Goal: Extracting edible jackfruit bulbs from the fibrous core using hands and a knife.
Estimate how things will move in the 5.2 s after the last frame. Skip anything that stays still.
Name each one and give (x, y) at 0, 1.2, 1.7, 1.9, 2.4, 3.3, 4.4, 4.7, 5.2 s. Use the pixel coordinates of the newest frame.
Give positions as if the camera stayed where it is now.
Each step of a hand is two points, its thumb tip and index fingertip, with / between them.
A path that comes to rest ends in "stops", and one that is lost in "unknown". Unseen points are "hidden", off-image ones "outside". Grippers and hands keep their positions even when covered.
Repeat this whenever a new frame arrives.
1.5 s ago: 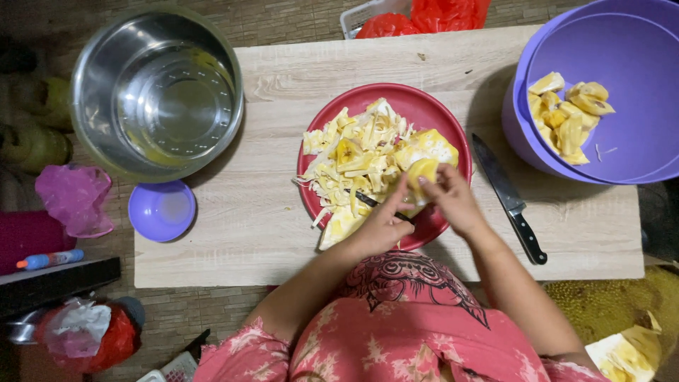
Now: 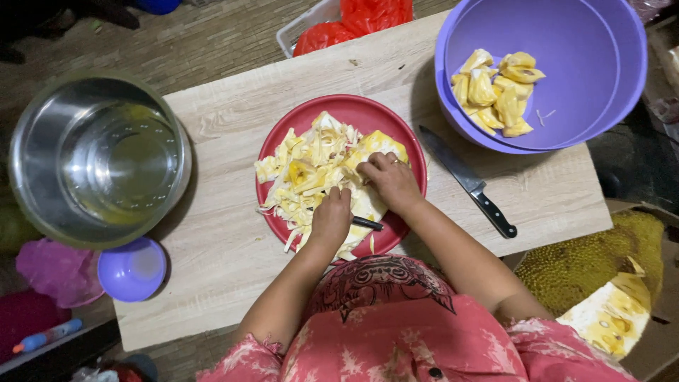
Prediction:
small black-handled paring knife: (359, 221) (359, 221) (359, 221) (359, 221) (359, 221) (359, 221) (359, 221) (339, 217) (354, 213)
long yellow jackfruit bulb: hidden (336, 229) (336, 218) (302, 205) (241, 198) (301, 201) (279, 204) (286, 200) (300, 210)
left hand: (347, 212)/(345, 198) (333, 246)/(325, 206) (328, 232)/(324, 204) (291, 213)/(291, 184) (220, 203)/(231, 185) (279, 209)/(281, 196) (253, 209)/(267, 189) (278, 210)/(285, 200) (306, 220)/(291, 209)
right hand: (365, 184)/(359, 170) (340, 185)/(340, 187) (324, 162)/(326, 162) (330, 168)/(333, 166) (349, 148)/(347, 144) (317, 186)/(318, 188) (327, 201)/(330, 185) (355, 227)/(352, 213) (369, 222)/(366, 215)

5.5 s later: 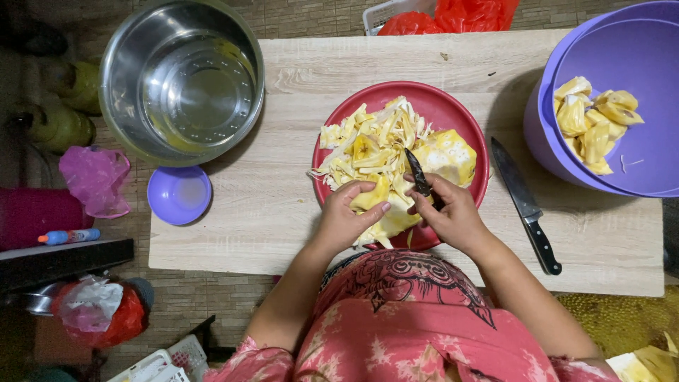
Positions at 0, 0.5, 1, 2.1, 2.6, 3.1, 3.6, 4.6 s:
small black-handled paring knife: (421, 181) (390, 202) (383, 192) (408, 209) stops
large jackfruit chunk with white core: (446, 160) (446, 160) (446, 160) (446, 160) (448, 155) (443, 154) (441, 154) (427, 157)
long yellow jackfruit bulb: (370, 195) (372, 198) (377, 205) (550, 173) (595, 141) stops
left hand: (387, 208)/(375, 189) (378, 204)/(374, 188) (385, 209)/(376, 198) (461, 221)/(472, 182) (441, 174)/(433, 141) (423, 173)/(431, 141) (420, 165)/(427, 139) (401, 162)/(404, 148)
right hand: (406, 201)/(403, 181) (396, 205)/(387, 173) (393, 199)/(388, 188) (564, 151)/(575, 147) (447, 171)/(461, 143) (449, 170)/(458, 147) (450, 173)/(459, 150) (422, 179)/(430, 141)

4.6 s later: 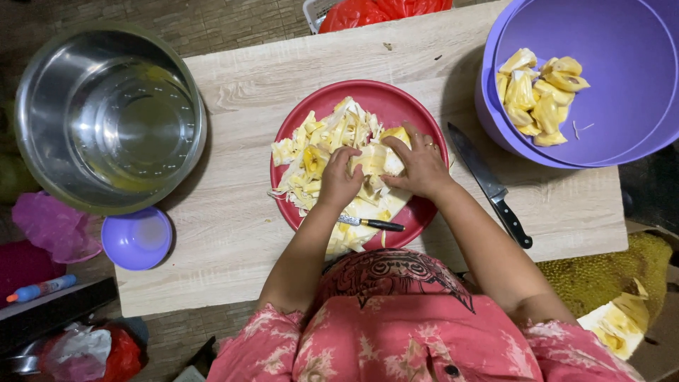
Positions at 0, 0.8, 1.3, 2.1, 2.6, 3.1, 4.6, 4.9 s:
large jackfruit chunk with white core: (384, 159) (389, 161) (390, 162) (389, 166) (387, 168) (395, 167) (389, 181) (394, 178)
left hand: (359, 168)/(360, 154) (360, 162)/(364, 148) (364, 161)/(368, 147) (359, 178)/(365, 159) (362, 185)/(364, 145) (363, 171)/(354, 172) (359, 192)/(363, 184) (360, 193)/(362, 183)
right hand: (383, 182)/(385, 142) (386, 184)/(392, 151) (385, 182)/(391, 150) (384, 185)/(390, 154) (384, 183)/(389, 151) (368, 163)/(351, 148) (373, 154)/(368, 138) (382, 141)/(381, 129)

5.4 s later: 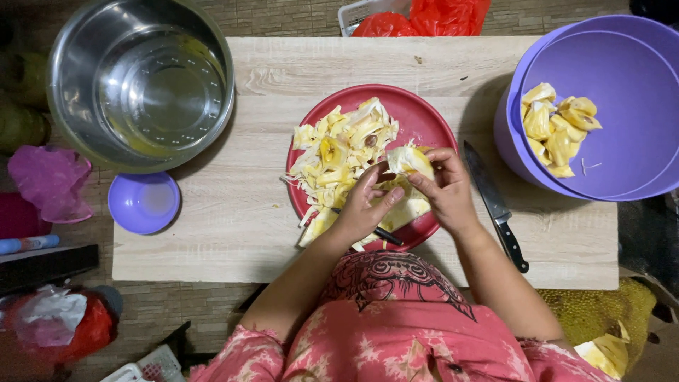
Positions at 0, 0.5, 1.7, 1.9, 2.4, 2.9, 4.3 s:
broad yellow jackfruit bulb: (410, 162) (377, 189) (371, 211) (378, 190) (359, 188) (350, 200) (362, 208)
left hand: (395, 199)/(386, 174) (384, 206)/(381, 185) (367, 211)/(375, 200) (362, 188)/(362, 174) (351, 186)/(362, 184) (365, 221)/(358, 179) (371, 223)/(369, 177)
right hand: (411, 173)/(426, 155) (396, 183)/(395, 179) (387, 197)/(385, 201) (398, 185)/(394, 190) (403, 170)/(397, 164) (370, 210)/(364, 200) (413, 143)/(414, 141)

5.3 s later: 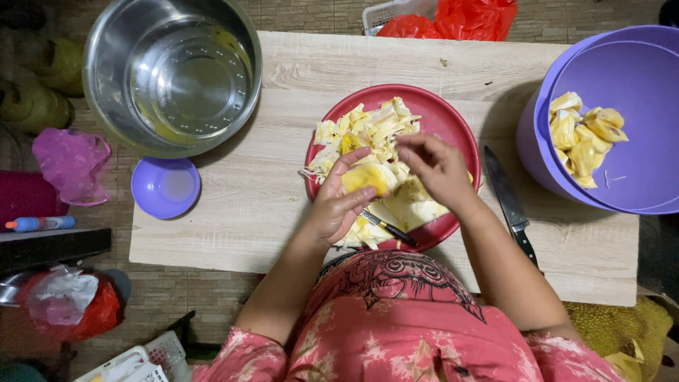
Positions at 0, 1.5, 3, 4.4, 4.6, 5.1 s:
broad yellow jackfruit bulb: (367, 179) (384, 171) (368, 207) (329, 172) (323, 165) (488, 138)
thin yellow jackfruit piece: hidden hidden (412, 176) (383, 200) stops
left hand: (375, 193)/(367, 148) (382, 174)/(375, 152) (375, 197)/(385, 195) (312, 167)/(322, 161) (308, 160)/(313, 152) (393, 193)/(388, 185)
right hand: (399, 150)/(398, 136) (401, 177)/(400, 175) (408, 180)/(410, 171) (401, 176)/(400, 177) (412, 143)/(421, 138) (492, 140)/(511, 130)

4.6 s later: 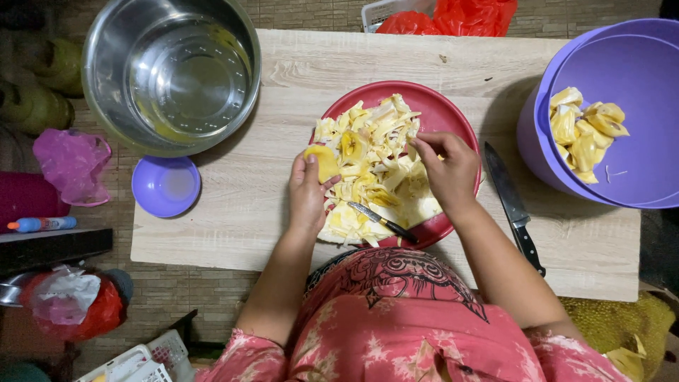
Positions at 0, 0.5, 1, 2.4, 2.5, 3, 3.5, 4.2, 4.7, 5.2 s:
large jackfruit chunk with white core: (433, 183) (433, 183) (433, 183) (433, 183) (433, 183) (433, 183) (433, 183) (463, 166) stops
broad yellow jackfruit bulb: (323, 162) (487, 134) (596, 95) stops
thin yellow jackfruit piece: (383, 196) (386, 195) (389, 194) (385, 183) (382, 182) (366, 189) (369, 181) (617, 123) stops
left hand: (308, 157)/(313, 149) (393, 189)/(388, 181) (383, 201)/(374, 195) (381, 186)/(378, 175) (378, 185)/(375, 175) (355, 195)/(367, 187) (365, 189)/(376, 178) (442, 188)/(440, 151) (436, 187)/(431, 155) (433, 187)/(430, 156)
right hand: (412, 139)/(421, 133) (492, 135)/(510, 124) (414, 195)/(416, 185) (398, 172)/(398, 167) (401, 165)/(401, 162) (386, 192)/(360, 156) (378, 197)/(379, 165) (451, 189)/(478, 155) (444, 194)/(457, 153) (445, 190)/(455, 150)

